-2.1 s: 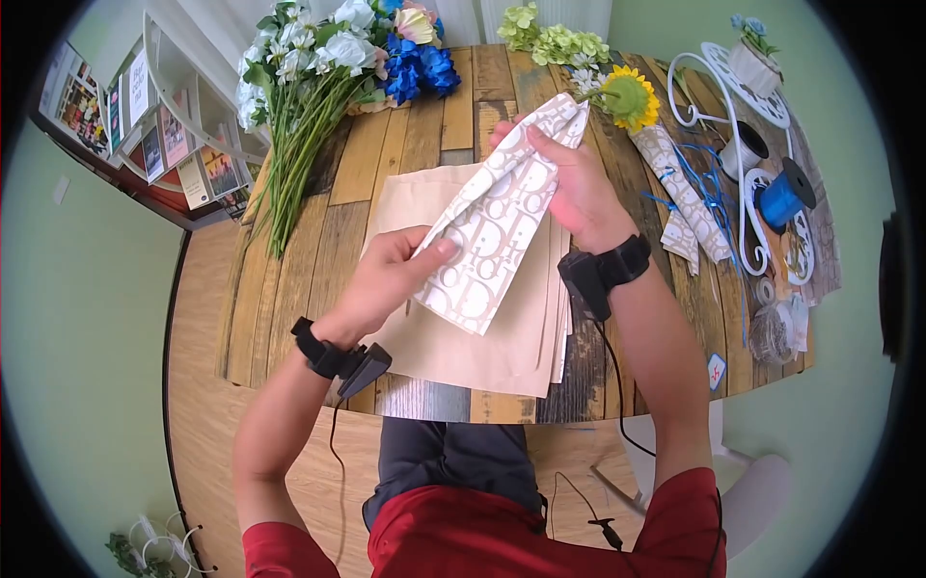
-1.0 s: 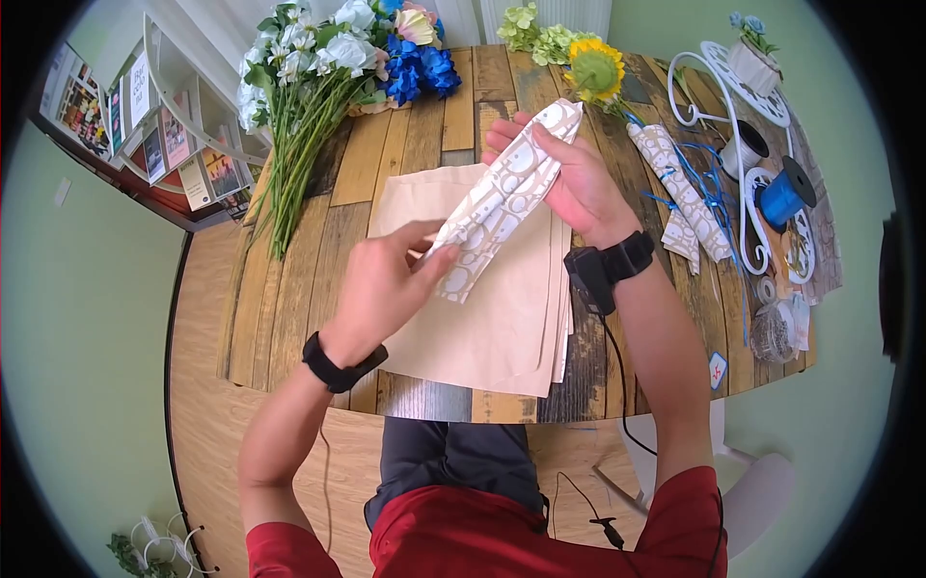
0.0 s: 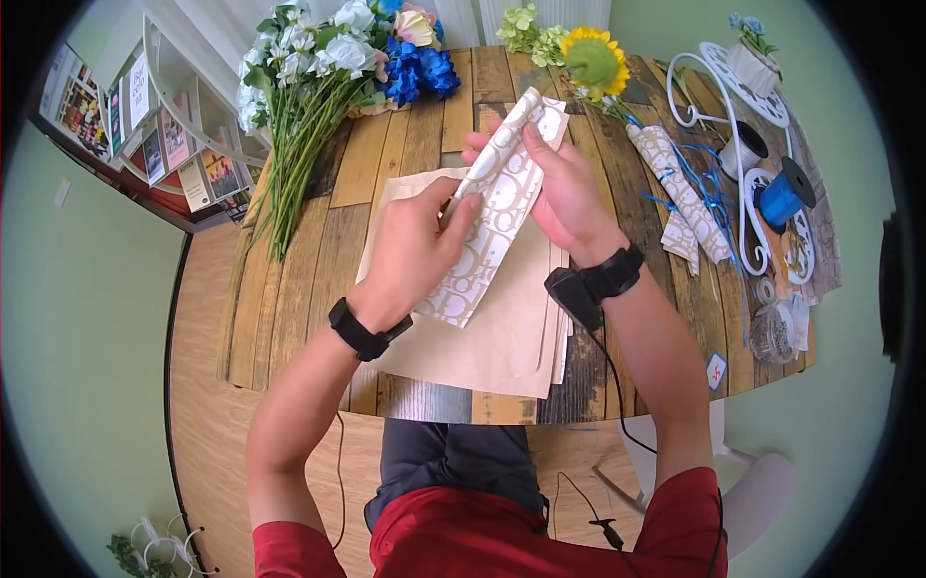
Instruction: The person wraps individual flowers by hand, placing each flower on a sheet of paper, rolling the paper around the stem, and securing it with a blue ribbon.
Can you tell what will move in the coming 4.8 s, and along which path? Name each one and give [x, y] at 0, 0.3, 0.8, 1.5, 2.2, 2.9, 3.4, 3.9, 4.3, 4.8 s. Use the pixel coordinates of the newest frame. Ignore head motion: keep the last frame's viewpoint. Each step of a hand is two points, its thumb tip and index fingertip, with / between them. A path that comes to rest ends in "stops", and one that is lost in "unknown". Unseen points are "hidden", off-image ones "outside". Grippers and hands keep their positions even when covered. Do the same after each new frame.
sunflower wrapped in patterned paper: [498, 195] [499, 183] [500, 188] [501, 203] [499, 190] [502, 217] [502, 225] [508, 251] [511, 245] [494, 241]
left hand: [474, 203]/[465, 202] [461, 203]/[468, 167] [446, 238]/[438, 225] [474, 227]/[480, 232] [459, 266]/[450, 227] [495, 252]/[510, 268] [491, 271]/[509, 294] [496, 316]/[493, 341] [511, 268]/[497, 274] [494, 260]/[494, 259]
right hand: [534, 122]/[492, 125] [533, 130]/[499, 134] [545, 116]/[520, 113] [560, 115]/[529, 113] [554, 119]/[533, 113] [533, 133]/[510, 136] [514, 154]/[495, 158] [517, 165]/[505, 172] [524, 160]/[511, 168] [513, 170]/[497, 176]

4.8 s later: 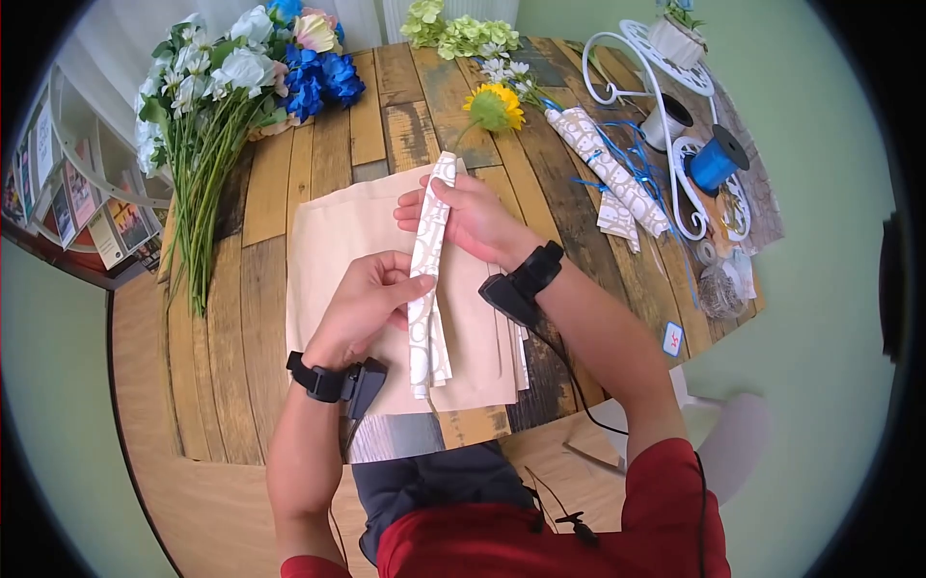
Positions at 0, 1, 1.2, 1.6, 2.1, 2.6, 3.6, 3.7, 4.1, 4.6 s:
sunflower wrapped in patterned paper: [427, 257] [413, 258] [414, 257] [414, 259] [414, 258] [415, 257] [412, 256] [409, 255] [389, 231] [410, 227]
blue ribbon piece: hidden hidden hidden hidden hidden [647, 170] [615, 14] outside [493, 187] [433, 180]
ribbon-tied flower in patterned paper: [612, 171] [612, 171] [617, 168] [637, 133] [606, 165] stops
left hand: [432, 280]/[431, 277] [420, 278]/[415, 275] [420, 278]/[415, 275] [420, 279]/[415, 275] [420, 280]/[415, 274] [421, 280]/[416, 274] [417, 279]/[414, 273] [416, 278]/[413, 272] [397, 255]/[399, 248] [409, 262]/[386, 254]
right hand: [436, 176]/[419, 185] [650, 182]/[646, 171] [663, 158]/[663, 153] [681, 123]/[678, 121] [625, 140]/[631, 139] [649, 167]/[644, 164] [672, 6]/outside outside [529, 173]/[505, 171] [393, 231]/[386, 242]

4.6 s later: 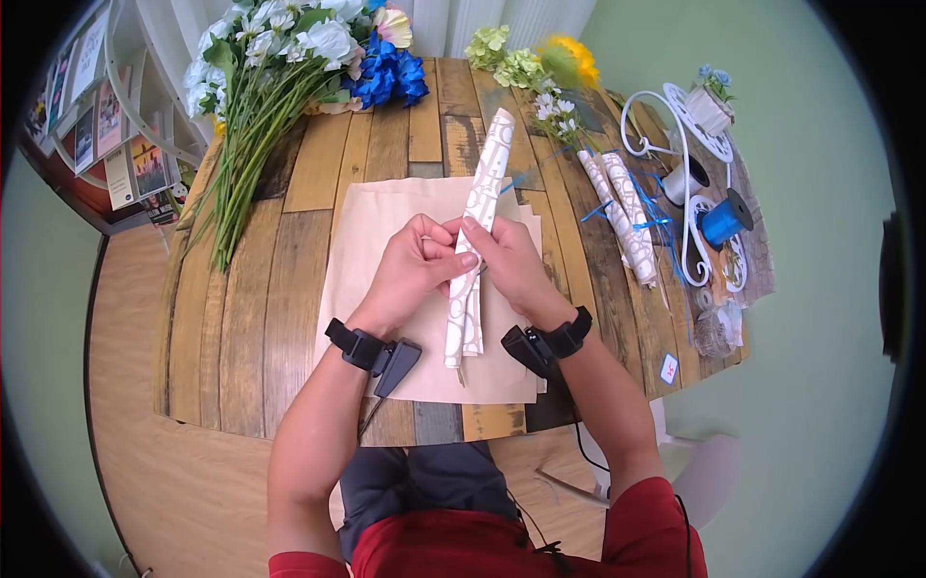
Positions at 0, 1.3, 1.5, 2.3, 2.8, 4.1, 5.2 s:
sunflower wrapped in patterned paper: [476, 224] [478, 228] [492, 354] [449, 309] [511, 188] [462, 372] [504, 305]
blue ribbon piece: [505, 188] [540, 210] [526, 191] [533, 205] [486, 244] [496, 341] [526, 299]
left hand: [469, 255]/[449, 244] [599, 180]/[562, 158] [522, 64]/[456, 59] [591, 110]/[558, 77] [392, 364]/[371, 354] [480, 223]/[472, 211] [427, 261]/[417, 272]
right hand: [462, 224]/[447, 234] [498, 248]/[496, 250] [528, 330]/[521, 328] [497, 305]/[494, 310] [524, 243]/[513, 268] [508, 384]/[502, 394] [545, 335]/[536, 353]

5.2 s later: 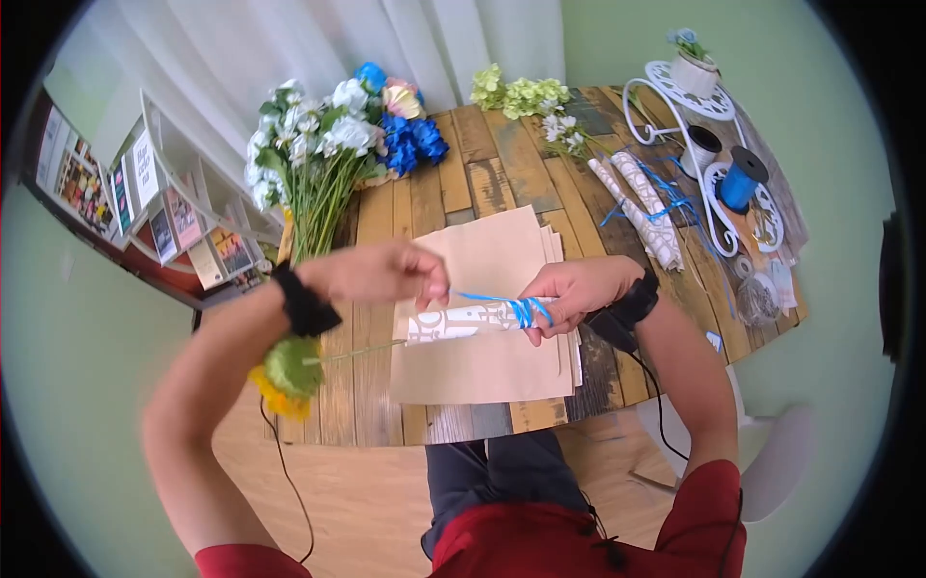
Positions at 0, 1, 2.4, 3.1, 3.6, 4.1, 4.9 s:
sunflower wrapped in patterned paper: [499, 315] [475, 292] [475, 312] [469, 310] [473, 306] [474, 309] [480, 315]
blue ribbon piece: [518, 308] hidden [490, 281] [473, 284] [475, 283] [470, 298] [482, 284]
left hand: [441, 294]/[437, 303] [477, 271]/[473, 272] [478, 301]/[479, 296] [466, 293]/[468, 268] [468, 286]/[467, 276] [471, 287]/[463, 285] [472, 301]/[468, 295]
right hand: [531, 333]/[536, 348] [477, 288]/[480, 287] [494, 278]/[488, 274] [473, 294]/[475, 285] [477, 282]/[481, 286] [478, 268]/[478, 280] [481, 280]/[485, 284]

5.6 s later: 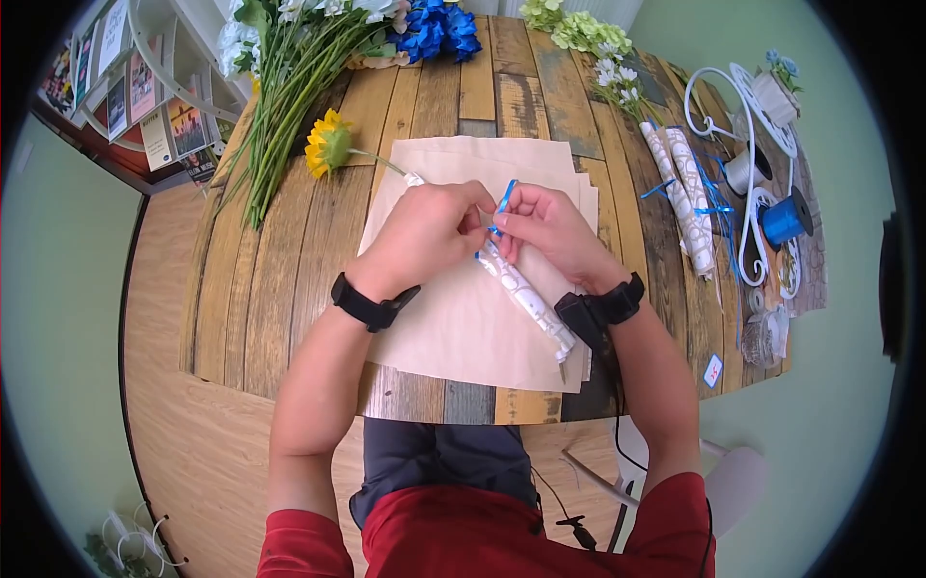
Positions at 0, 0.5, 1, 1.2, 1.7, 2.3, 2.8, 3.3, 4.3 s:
sunflower wrapped in patterned paper: [486, 257] [485, 251] [484, 252] [484, 246] [489, 227] [495, 228] [505, 223] [482, 198] [683, 143]
blue ribbon piece: [496, 224] [493, 223] [485, 224] [484, 227] [479, 215] [491, 222] [501, 218] [493, 211] hidden
left hand: [480, 233]/[485, 218] [473, 222]/[478, 212] [467, 225]/[461, 216] [463, 226]/[455, 216] [454, 219]/[445, 215] [455, 236]/[453, 228] [454, 233]/[447, 227] [455, 236]/[445, 229] [465, 241]/[440, 226]
right hand: [499, 219]/[501, 223] [501, 216]/[502, 220] [502, 216]/[502, 219] [504, 212]/[503, 215] [526, 198]/[528, 204] [541, 195]/[540, 204] [614, 178]/[617, 178] [502, 211]/[513, 207] [681, 151]/[694, 150]

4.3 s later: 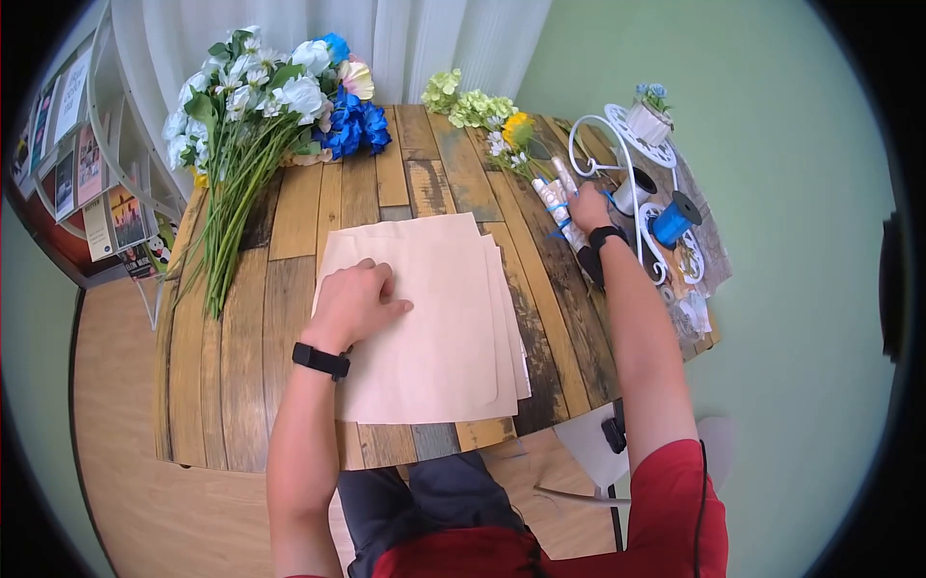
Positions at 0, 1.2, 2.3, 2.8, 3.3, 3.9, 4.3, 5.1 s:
sunflower wrapped in patterned paper: [570, 188] [576, 209] stops
stack of brown paper sheets: [422, 315] [422, 315] [449, 309] [451, 314] [437, 306] [428, 212] [426, 206] [410, 285]
left hand: [403, 307]/[380, 298] [396, 316]/[382, 292] [379, 312]/[364, 268] [384, 318]/[370, 270] [373, 291]/[342, 232] [352, 229]/[343, 217] [363, 240]/[354, 220] [359, 302]/[335, 294]
right hand: [569, 195]/[580, 191] [453, 279]/[471, 230] [486, 244]/[496, 257] [480, 266]/[485, 266] [489, 275]/[480, 254] [527, 215]/[529, 186] [498, 227]/[494, 209] [485, 275]/[479, 268]

